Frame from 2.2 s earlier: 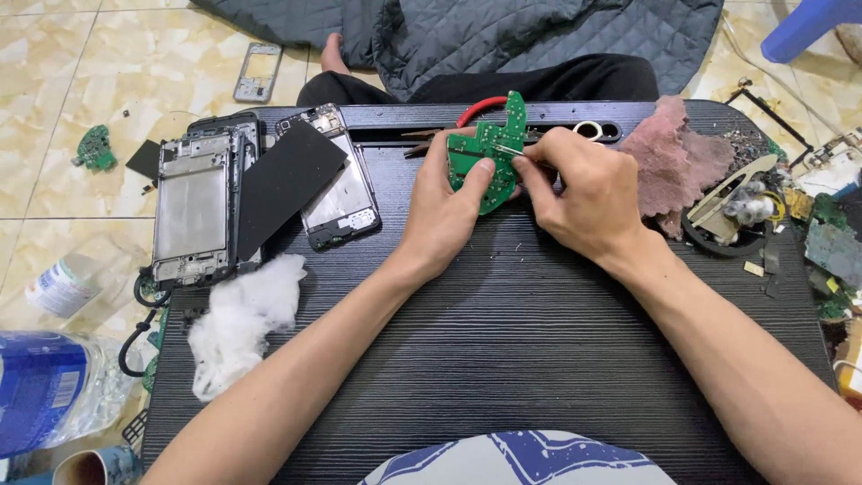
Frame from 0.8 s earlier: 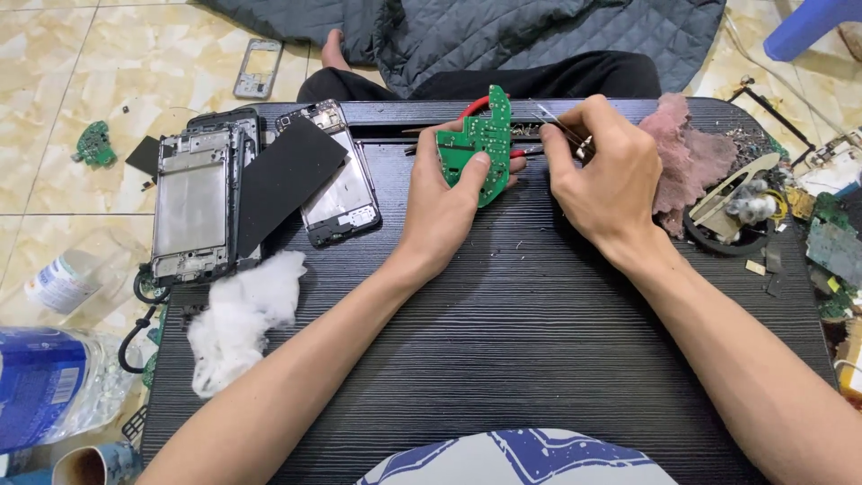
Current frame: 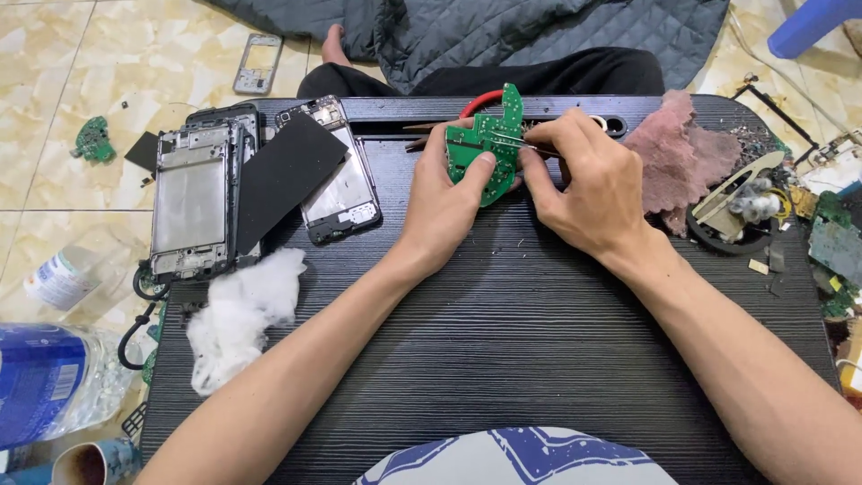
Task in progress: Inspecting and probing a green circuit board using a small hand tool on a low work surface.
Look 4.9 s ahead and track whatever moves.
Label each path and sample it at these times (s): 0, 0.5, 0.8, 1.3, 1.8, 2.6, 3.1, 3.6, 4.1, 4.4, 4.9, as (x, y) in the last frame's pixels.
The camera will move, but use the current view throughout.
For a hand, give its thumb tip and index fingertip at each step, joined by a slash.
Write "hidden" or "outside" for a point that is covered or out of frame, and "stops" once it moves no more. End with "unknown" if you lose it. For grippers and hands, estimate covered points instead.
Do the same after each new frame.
metal tweezers: (528, 145) (526, 147) (525, 147) (502, 162) (519, 157) stops
right hand: (521, 146)/(526, 136) (520, 145)/(520, 139) (520, 148)/(520, 144) (508, 165)/(506, 163) (514, 158)/(519, 151) (515, 157)/(518, 151) (517, 156)/(517, 153) (517, 154)/(517, 152) (515, 154)/(522, 151) (520, 157)/(522, 155) (524, 155)/(526, 153)

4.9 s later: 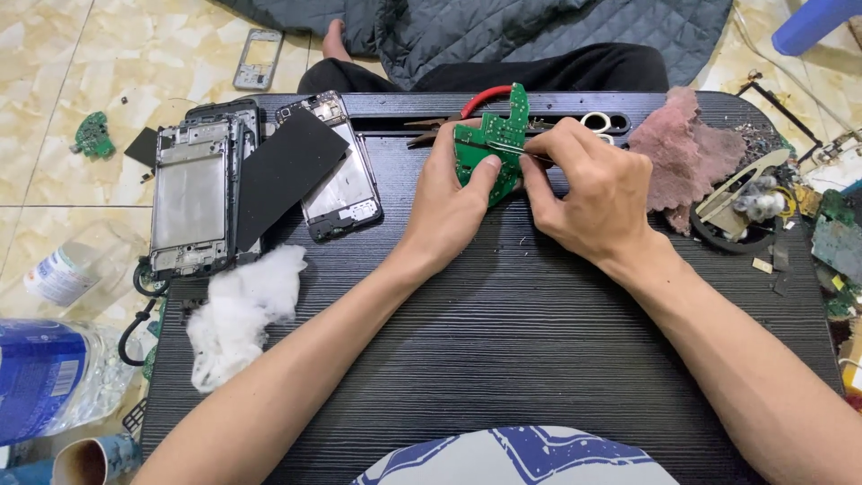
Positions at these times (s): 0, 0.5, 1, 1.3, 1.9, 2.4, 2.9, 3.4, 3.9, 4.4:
metal tweezers: (521, 151) (525, 154) (524, 152) (526, 149) (538, 136) (529, 145) (521, 150) (525, 146) (515, 154) (514, 155)
right hand: (527, 153)/(529, 150) (531, 153)/(533, 154) (526, 154)/(528, 154) (525, 153)/(529, 152) (542, 141)/(542, 140) (524, 147)/(523, 139) stops

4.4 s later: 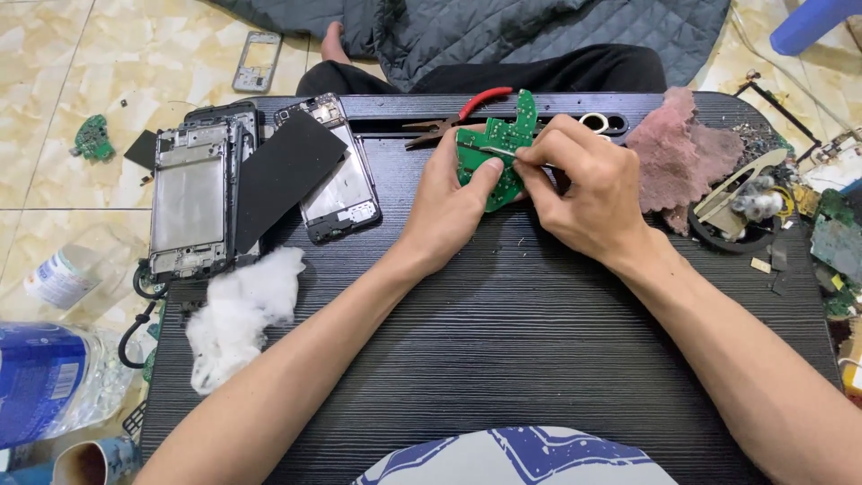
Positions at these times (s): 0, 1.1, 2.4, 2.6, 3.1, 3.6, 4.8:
green circuit board: (497, 148) (499, 147) (506, 161) (506, 164) (506, 166) (492, 141) (490, 140)
metal tweezers: (513, 155) (523, 146) (517, 145) (517, 147) (519, 149) (548, 113) (518, 143)
left hand: (497, 160)/(497, 128) (498, 159)/(501, 126) (506, 172)/(508, 138) (506, 176)/(511, 139) (511, 178)/(524, 147) (493, 158)/(486, 126) (496, 154)/(488, 120)
right hand: (519, 150)/(523, 163) (528, 153)/(527, 147) (517, 143)/(513, 135) (516, 145)/(514, 141) (522, 145)/(521, 144) (557, 125)/(556, 112) (523, 144)/(517, 145)

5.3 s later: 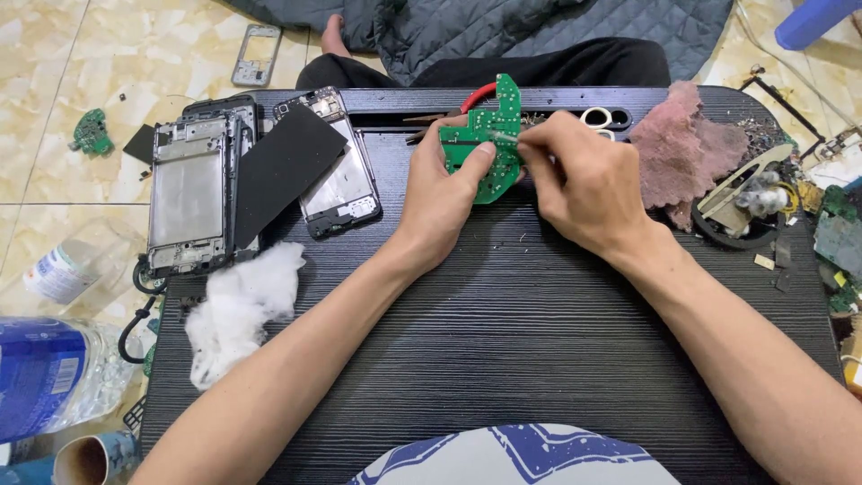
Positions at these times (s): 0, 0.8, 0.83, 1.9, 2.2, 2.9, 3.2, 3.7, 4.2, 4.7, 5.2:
metal tweezers: (516, 140) (517, 138) (514, 138) (522, 137) (518, 142) (524, 141) (533, 135) (526, 135) (526, 136) (524, 141) (519, 144)
right hand: (523, 139)/(519, 140) (520, 142)/(522, 138) (520, 144)/(520, 141) (525, 140)/(529, 136) (525, 141)/(530, 146) (520, 143)/(527, 139) (526, 139)/(538, 138) (528, 140)/(535, 137) (528, 143)/(539, 140) (528, 145)/(538, 145) (526, 150)/(534, 148)

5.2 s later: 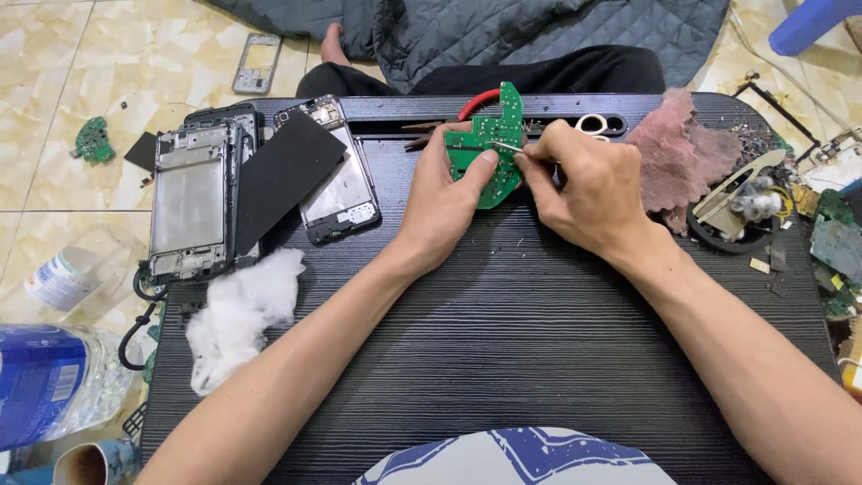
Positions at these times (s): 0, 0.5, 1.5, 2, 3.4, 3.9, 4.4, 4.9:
green circuit board: (489, 143) (489, 143) (493, 145) (491, 142) (469, 132) stops
left hand: (491, 153)/(486, 126) (490, 153)/(485, 127) (494, 157)/(489, 129) (492, 157)/(488, 127) (470, 149)/(450, 112) (462, 141)/(448, 111) (459, 140)/(445, 112) (456, 136)/(444, 110)
right hand: (525, 155)/(533, 154) (525, 157)/(535, 156) (524, 155)/(536, 154) (529, 153)/(546, 152) (528, 148)/(531, 148) (526, 150)/(525, 154) (521, 152)/(516, 154) (515, 158)/(505, 149)

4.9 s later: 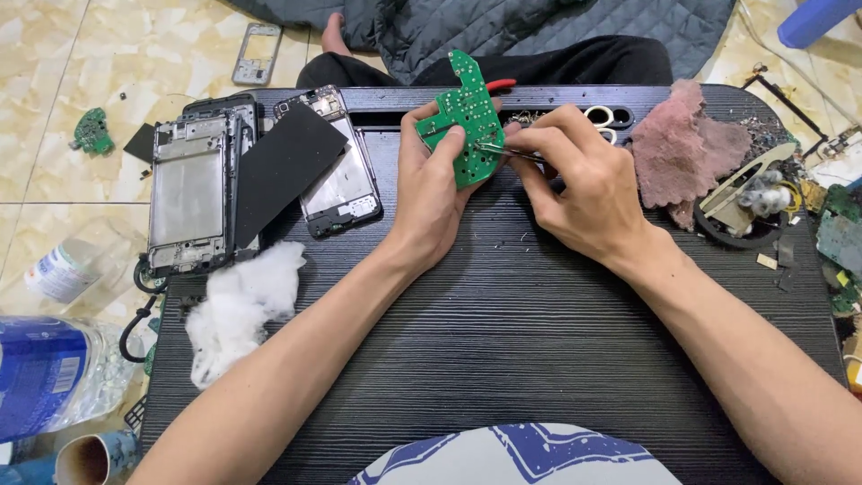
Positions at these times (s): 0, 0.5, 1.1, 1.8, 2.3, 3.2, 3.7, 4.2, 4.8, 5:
metal tweezers: (510, 152) (531, 140) (515, 131) (506, 134) (503, 131) (511, 132) (508, 137) (507, 138) (519, 126) (516, 130)
left hand: (456, 128)/(444, 102) (474, 138)/(456, 114) (485, 151)/(454, 127) (475, 149)/(445, 110) (474, 148)/(442, 112) (479, 147)/(459, 102) (480, 149)/(460, 104) (480, 144)/(456, 105) stops
right hand: (516, 150)/(505, 141) (536, 149)/(534, 139) (526, 147)/(520, 136) (516, 147)/(510, 133) (516, 147)/(505, 137) (527, 142)/(514, 126) (524, 146)/(513, 136) (519, 140)/(511, 149) (528, 135)/(521, 134) (525, 138)/(517, 137)

